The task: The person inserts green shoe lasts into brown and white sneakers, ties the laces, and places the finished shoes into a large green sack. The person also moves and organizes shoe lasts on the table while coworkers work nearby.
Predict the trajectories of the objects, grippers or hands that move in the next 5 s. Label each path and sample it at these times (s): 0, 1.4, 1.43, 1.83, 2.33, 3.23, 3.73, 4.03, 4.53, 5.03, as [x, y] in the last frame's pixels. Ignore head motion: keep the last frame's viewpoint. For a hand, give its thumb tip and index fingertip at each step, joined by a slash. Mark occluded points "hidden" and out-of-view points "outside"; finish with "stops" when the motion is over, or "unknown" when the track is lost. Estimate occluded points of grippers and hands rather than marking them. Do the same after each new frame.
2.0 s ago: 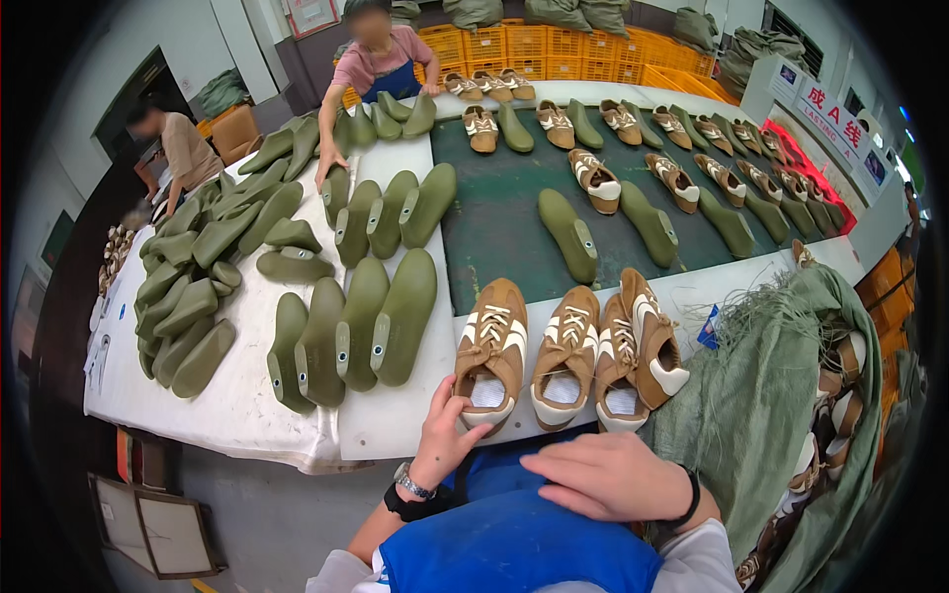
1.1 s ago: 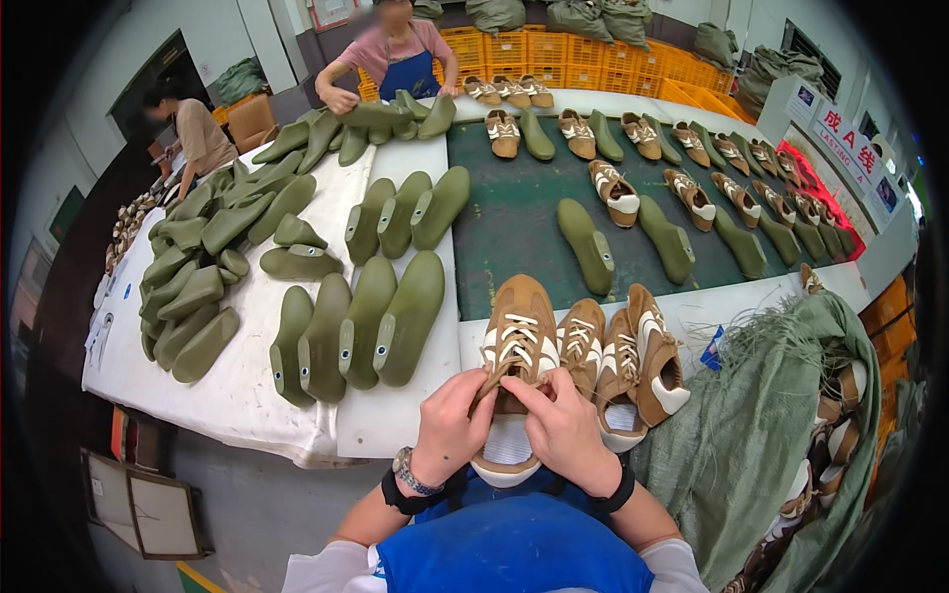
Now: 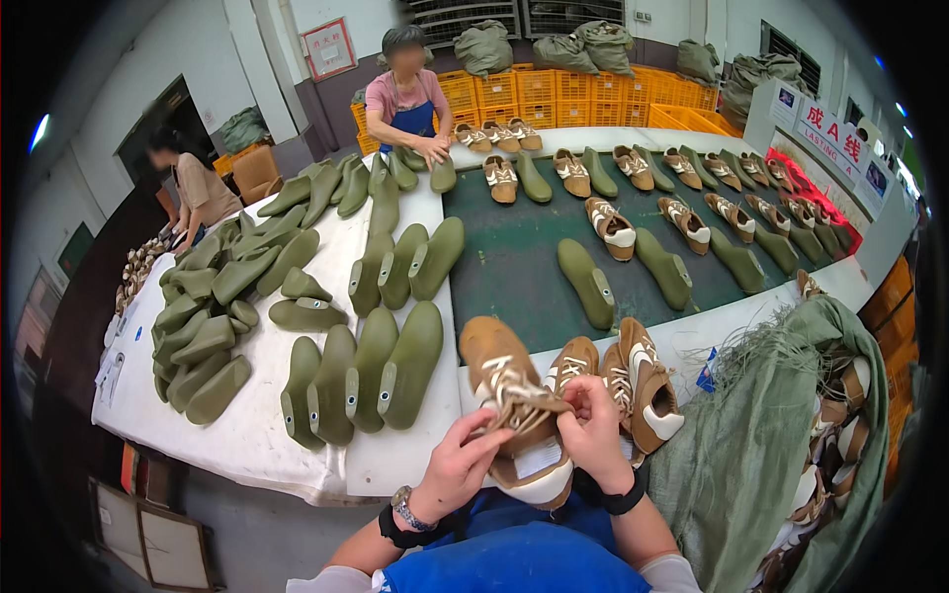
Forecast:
brown and white sneaker: [515, 408] [634, 241] stops
brown and white sneaker: hidden [833, 481] [833, 481] [823, 497] [841, 374] [343, 209] stops
brown and white sneaker: hidden hidden hidden hidden hidden hidden [876, 483] [874, 397] [811, 368] [769, 338]
brown and white sneaker: [572, 368] [561, 397] [562, 395] [557, 388] [569, 390] [602, 382] stops
left hand: [498, 458]/[507, 438] [540, 443]/[557, 416] [544, 459]/[564, 432] [538, 464]/[564, 436] [575, 469]/[598, 426] [462, 257]/[451, 237] [676, 453]/[691, 431] [757, 474]/[759, 371] [713, 451]/[706, 367] [690, 446]/[686, 384]
right hand: [565, 409]/[567, 386] [709, 473]/[720, 455] [721, 485]/[732, 467] [798, 483]/[811, 475] [753, 489]/[774, 471] [801, 516]/[802, 512] unknown

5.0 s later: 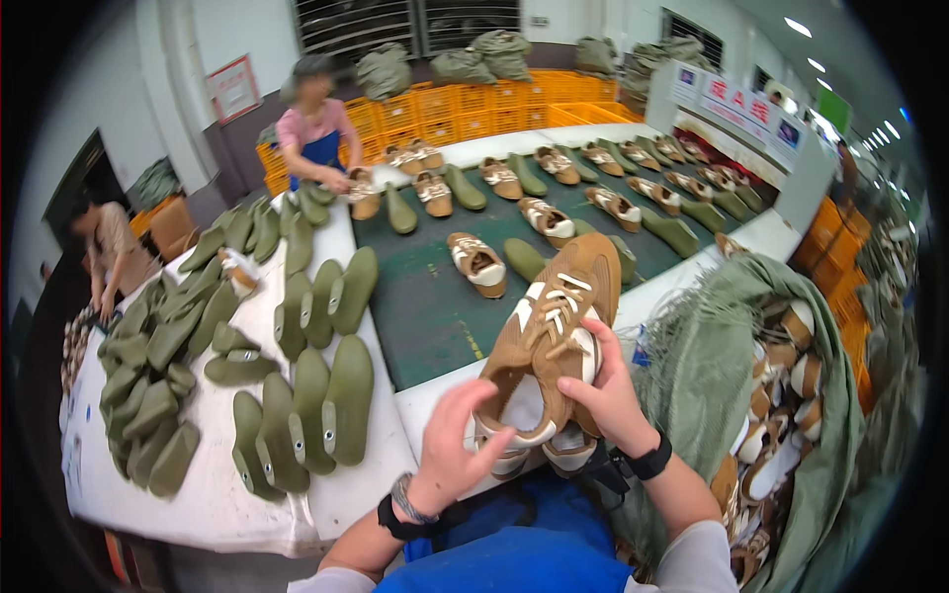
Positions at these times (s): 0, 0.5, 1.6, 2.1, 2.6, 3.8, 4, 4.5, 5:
brown and white sneaker: [549, 341] [503, 355] [474, 371] [467, 367] [411, 349] [405, 310] [405, 310] [415, 305] [443, 279]
green shoe last: [347, 399] [347, 399] [347, 399] [347, 399] [347, 399] [426, 388] [462, 322] [491, 289] [491, 289]
left hand: [516, 435]/[492, 386] [472, 397]/[472, 376] [474, 420]/[483, 390] [474, 451]/[455, 410] [427, 398]/[403, 383] [406, 434]/[397, 396] [452, 340]/[446, 311] [427, 323]/[413, 302] [431, 321]/[428, 299]
right hand: [561, 385]/[579, 321] [502, 418]/[497, 385] [512, 398]/[511, 396] [510, 385]/[509, 377] [536, 422]/[533, 413] [542, 429]/[538, 422] [544, 431]/[542, 417] [551, 429]/[549, 416] [544, 432]/[540, 421]

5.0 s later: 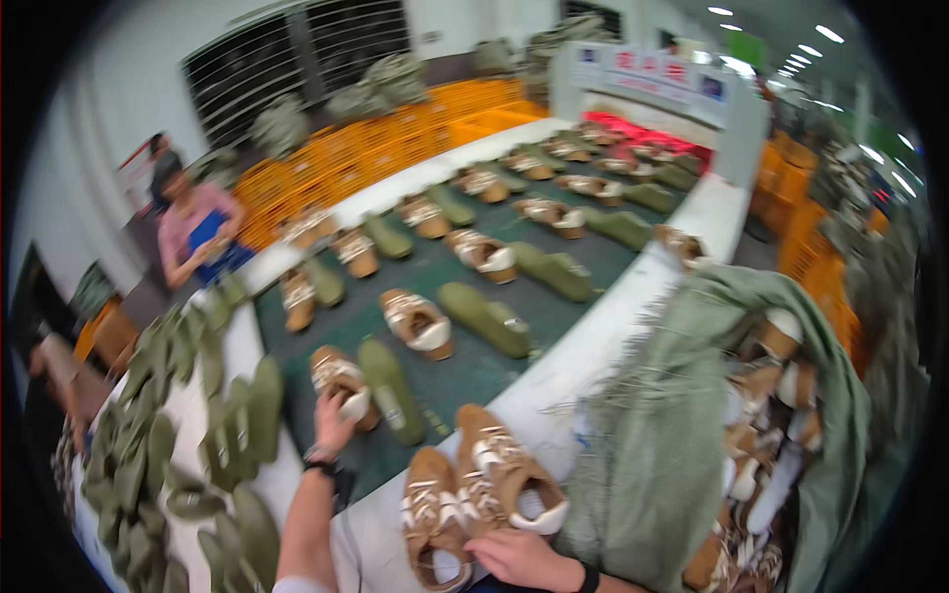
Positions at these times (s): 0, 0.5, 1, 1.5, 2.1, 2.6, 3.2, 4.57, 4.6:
brown and white sneaker: [342, 385] [331, 409] stops
brown and white sneaker: [433, 519] [433, 519] [433, 519] [436, 522] [426, 543] [415, 545] [428, 542] [392, 536] [387, 532]
green shoe last: [258, 537] [258, 537] [267, 542] [296, 550] stops
green shoe last: [231, 554] [232, 550] [231, 553] [253, 559] [256, 582] stops
left hand: [352, 421]/[342, 398] [276, 575]/[253, 566] [271, 549]/[255, 547] [300, 564]/[285, 564] [410, 556]/[396, 539] [399, 572]/[372, 559] [383, 571]/[369, 554] [366, 573]/[357, 556] [364, 569]/[355, 553]
right hand: [478, 556]/[470, 547] outside outside [452, 580]/[439, 567] outside/[422, 591] [422, 584]/[405, 567] outside/[426, 591] [415, 588]/[405, 571] outside/[405, 575]

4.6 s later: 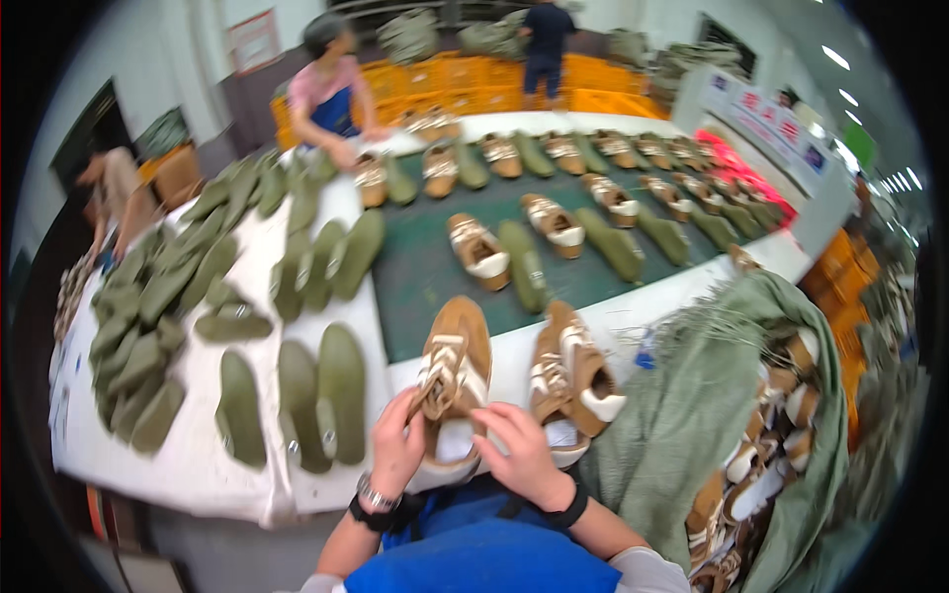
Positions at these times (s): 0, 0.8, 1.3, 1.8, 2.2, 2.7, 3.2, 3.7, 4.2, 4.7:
brown and white sneaker: [452, 385] [445, 404] [447, 403] [445, 403] [460, 403] [467, 391] [462, 402] [463, 395] [462, 393] [463, 410]
green shoe last: [342, 393] [342, 391] [344, 391] [370, 396] [421, 312] [443, 289] [468, 285] stops
left hand: [418, 415]/[417, 395] [351, 438]/[320, 411] [344, 426]/[318, 395] [365, 435]/[343, 397] [419, 324]/[404, 296] [441, 322]/[415, 293] [456, 408]/[449, 375] [442, 419]/[456, 393] [435, 426]/[431, 408] [433, 445]/[423, 417]
right hand: [473, 443]/[475, 417] [462, 476]/[462, 461] [453, 482]/[462, 462] [449, 480]/[458, 461] [461, 481]/[476, 464] [458, 471]/[470, 455] [442, 486]/[447, 467] [437, 487]/[446, 469] [434, 483]/[439, 463] [447, 487]/[462, 470]

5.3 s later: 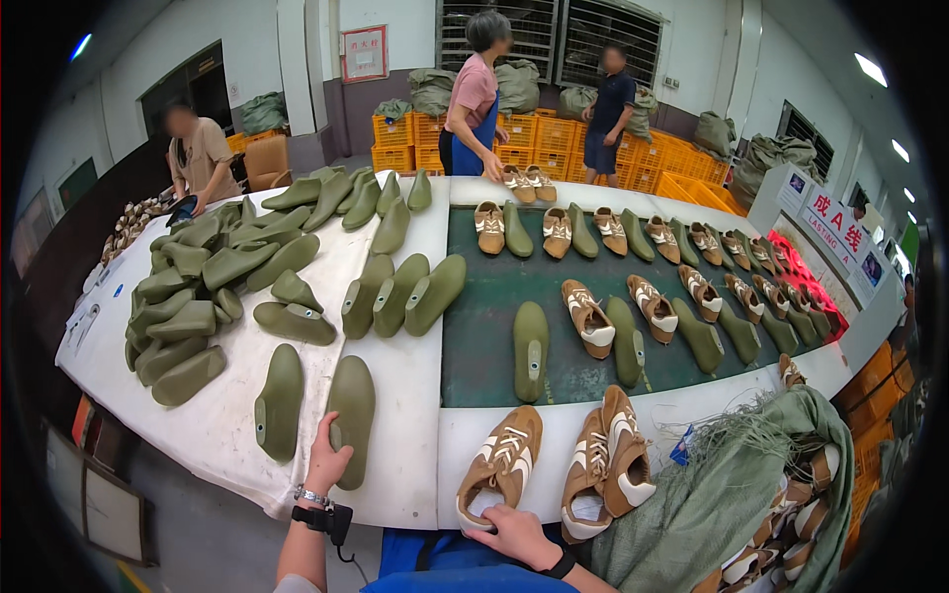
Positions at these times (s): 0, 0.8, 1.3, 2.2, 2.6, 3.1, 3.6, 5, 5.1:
brown and white sneaker: [500, 467] [497, 339] [525, 302] stops
green shoe last: [350, 420] [358, 416] [364, 421] [381, 434] [387, 439] stops
brown and white sneaker: hidden hidden hidden outside outside [708, 521] [527, 468] [554, 475] [554, 475]
brown and white sneaker: hidden hidden hidden hidden hidden hidden hidden [585, 432] [498, 450]
left hand: [348, 450]/[334, 415] [375, 470]/[361, 436] [374, 469]/[361, 435] [591, 575]/[622, 573] [585, 587]/[615, 587] [609, 495]/[618, 433] [495, 468]/[487, 435] [504, 500]/[493, 437] [482, 485]/[462, 428]
right hand: [468, 533]/[485, 521] [497, 352]/[499, 334] [488, 409]/[472, 398] outside outside [771, 577]/[762, 567] [514, 526]/[523, 514] [549, 547]/[566, 528] [495, 532]/[495, 514]

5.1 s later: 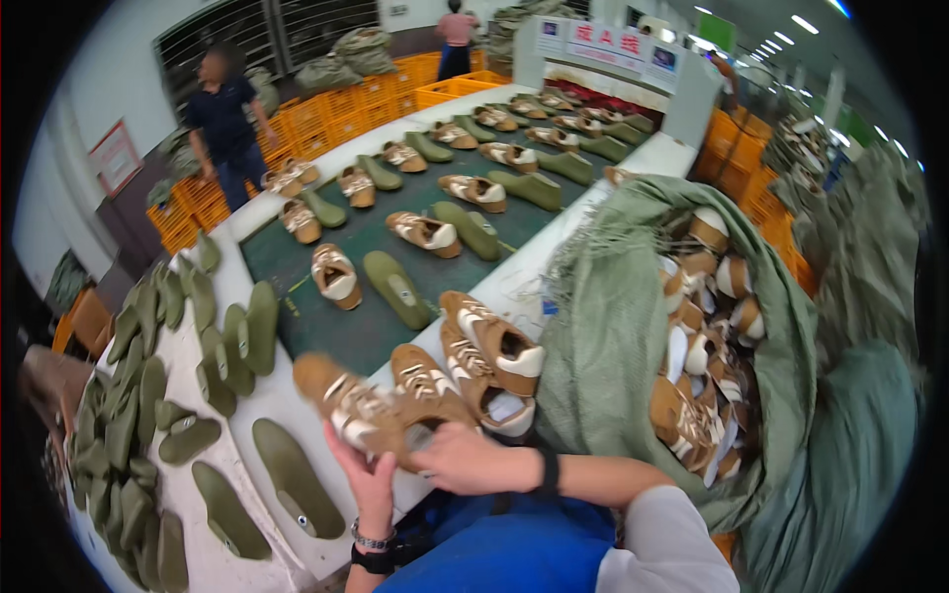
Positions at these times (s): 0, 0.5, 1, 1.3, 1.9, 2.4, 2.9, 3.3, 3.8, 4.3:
brown and white sneaker: [374, 415] [380, 407] [391, 404] [360, 435] [378, 419] [378, 419] [378, 419] [375, 410] [379, 423] [378, 422]
brown and white sneaker: [684, 424] [684, 424] [684, 424] [701, 409] [726, 384] [656, 326] [482, 335] [444, 373] stops
brown and white sneaker: hidden hidden hidden hidden hidden hidden hidden hidden [739, 329] [713, 340]
left hand: [390, 452]/[338, 418] [386, 451]/[345, 417] [402, 457]/[353, 413] [346, 473]/[320, 441] [351, 457]/[324, 431] [450, 463]/[439, 432] [423, 452]/[401, 423] [435, 463]/[409, 428] [413, 460]/[400, 430] [414, 462]/[405, 433]
right hand: [437, 481]/[423, 467] [506, 438]/[495, 403] [447, 440]/[437, 401] [655, 375]/[659, 352] [742, 368]/[739, 359] [686, 307]/[659, 285] [464, 309]/[474, 274] [500, 396]/[483, 369] [744, 315]/[767, 316] [732, 339]/[738, 336]

